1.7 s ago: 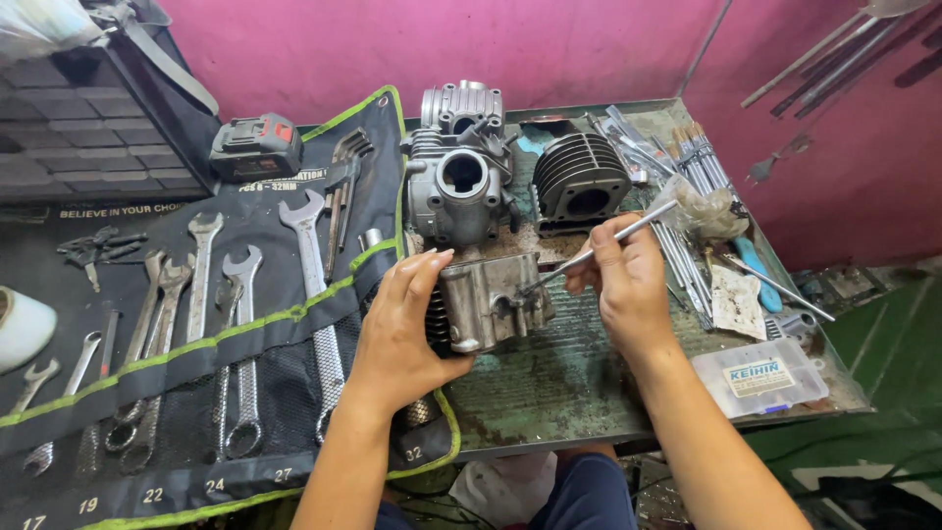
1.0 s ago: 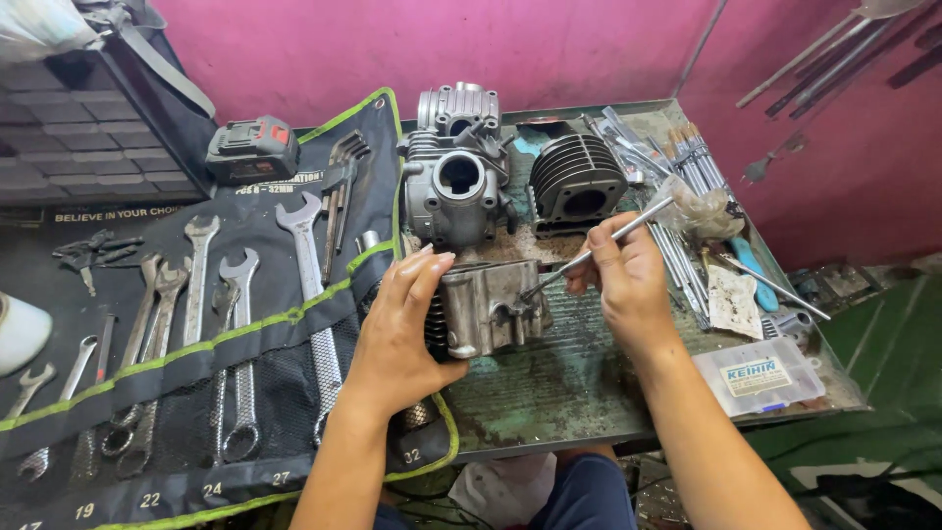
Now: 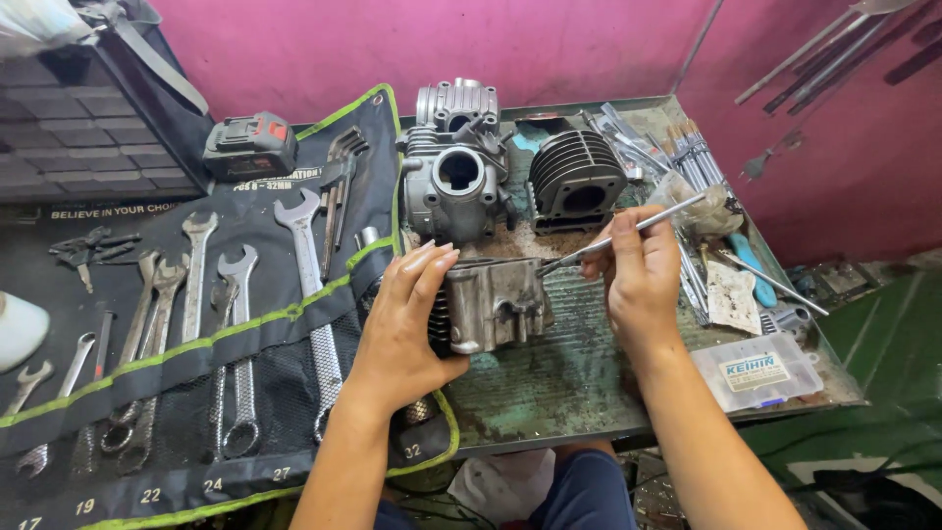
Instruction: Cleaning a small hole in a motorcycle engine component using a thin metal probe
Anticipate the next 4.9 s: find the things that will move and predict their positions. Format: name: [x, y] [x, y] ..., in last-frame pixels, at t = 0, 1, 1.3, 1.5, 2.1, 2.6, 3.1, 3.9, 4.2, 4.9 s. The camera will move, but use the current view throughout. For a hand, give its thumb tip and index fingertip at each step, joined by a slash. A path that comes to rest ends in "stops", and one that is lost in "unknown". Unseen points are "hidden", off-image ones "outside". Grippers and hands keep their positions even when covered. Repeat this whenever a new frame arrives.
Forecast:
thin metal-handled brush: [620, 234] [611, 238] [605, 238] [611, 231] [574, 213] [568, 216] [586, 205] [574, 217] [586, 208] [573, 219]
right hand: [626, 215]/[619, 227] [597, 235]/[615, 196] [592, 233]/[619, 186] [593, 236]/[629, 198] [563, 212]/[568, 190] [553, 220]/[556, 204] [580, 203]/[577, 195] [565, 220]/[564, 211] [583, 201]/[582, 197] [563, 221]/[563, 212]

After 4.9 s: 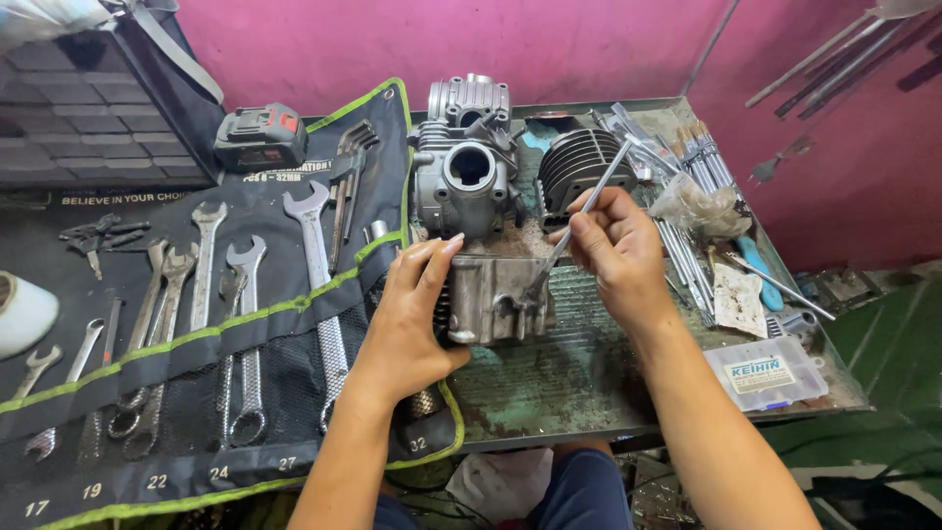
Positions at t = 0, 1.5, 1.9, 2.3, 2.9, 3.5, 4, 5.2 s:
thin metal-handled brush: [583, 216] [597, 388] [579, 372] [593, 361] [615, 342] [603, 392] [599, 382] [571, 374]
right hand: [573, 218]/[572, 210] [591, 396]/[586, 380] [570, 376]/[566, 361] [598, 379]/[581, 353] [650, 351]/[614, 339] [614, 422]/[595, 401] [612, 405]/[587, 393] [564, 394]/[555, 382]

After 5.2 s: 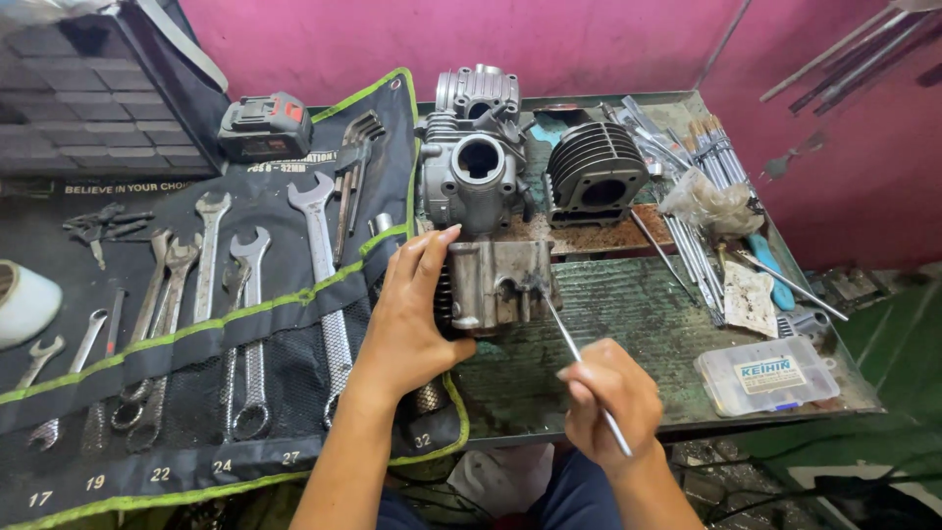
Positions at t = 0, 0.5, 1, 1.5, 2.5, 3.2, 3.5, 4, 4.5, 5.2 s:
thin metal-handled brush: [583, 368] [580, 358] [583, 349] [582, 334] [648, 241] [652, 282] [641, 289] [632, 266] [641, 255] [660, 273]
right hand: [575, 389]/[565, 376] [578, 377]/[563, 366] [578, 367]/[565, 357] [578, 360]/[563, 350] [673, 230]/[642, 231] [657, 282]/[642, 280] [627, 285]/[620, 288] [631, 267]/[626, 268] [637, 255]/[626, 254] [663, 272]/[646, 270]

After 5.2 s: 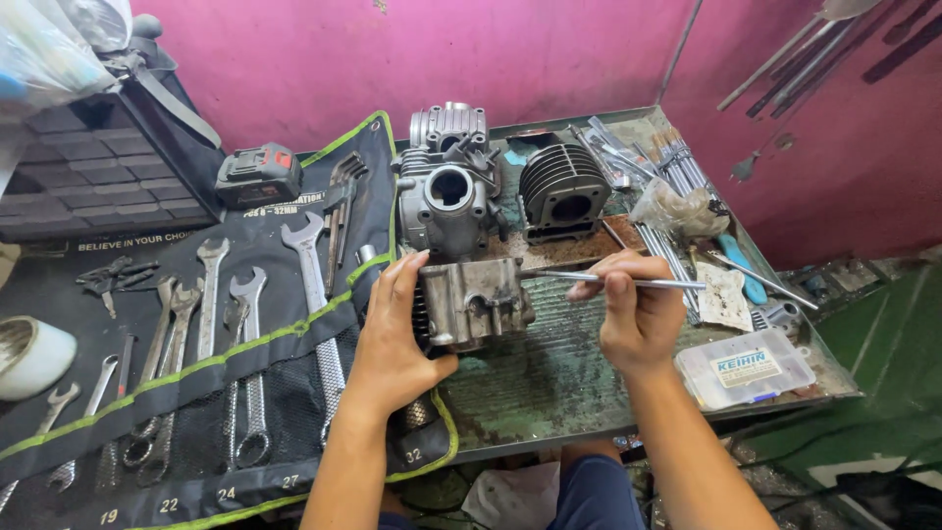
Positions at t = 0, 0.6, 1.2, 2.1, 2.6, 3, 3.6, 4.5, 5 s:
thin metal-handled brush: [612, 278] [583, 275] [562, 314] [532, 337] [527, 320] [530, 328] [534, 334] [556, 317] [544, 327]
right hand: [614, 277]/[601, 277] [569, 274]/[571, 277] [549, 323]/[546, 305] [519, 349]/[515, 335] [513, 328]/[512, 314] [512, 337]/[512, 325] [524, 346]/[517, 332] [542, 320]/[552, 314] [533, 333]/[536, 327]

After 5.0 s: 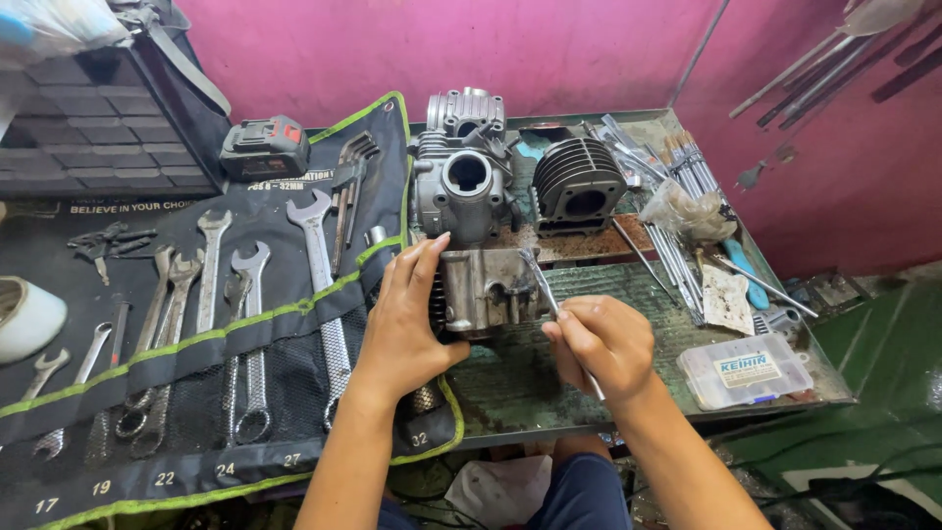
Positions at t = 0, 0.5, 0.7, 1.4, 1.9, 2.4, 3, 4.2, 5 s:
right hand: [551, 324]/[554, 318] [547, 322]/[550, 320] [546, 324]/[549, 322] [549, 324]/[551, 316] [545, 322]/[544, 308] [545, 345]/[539, 318] [541, 349]/[539, 325] [542, 332]/[538, 313] [552, 322]/[549, 309]

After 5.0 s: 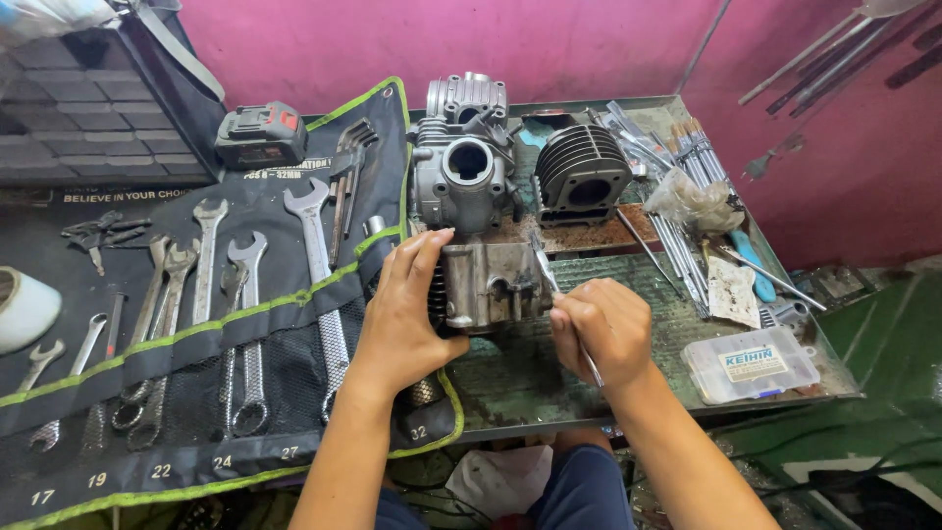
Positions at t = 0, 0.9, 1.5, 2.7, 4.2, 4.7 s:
thin metal-handled brush: [564, 306] [560, 323] [559, 308] [565, 328] stops
right hand: [554, 316]/[552, 302] [548, 337]/[546, 322] [549, 320]/[548, 307] [548, 338]/[555, 328] [542, 331]/[550, 320] [544, 331]/[549, 321]

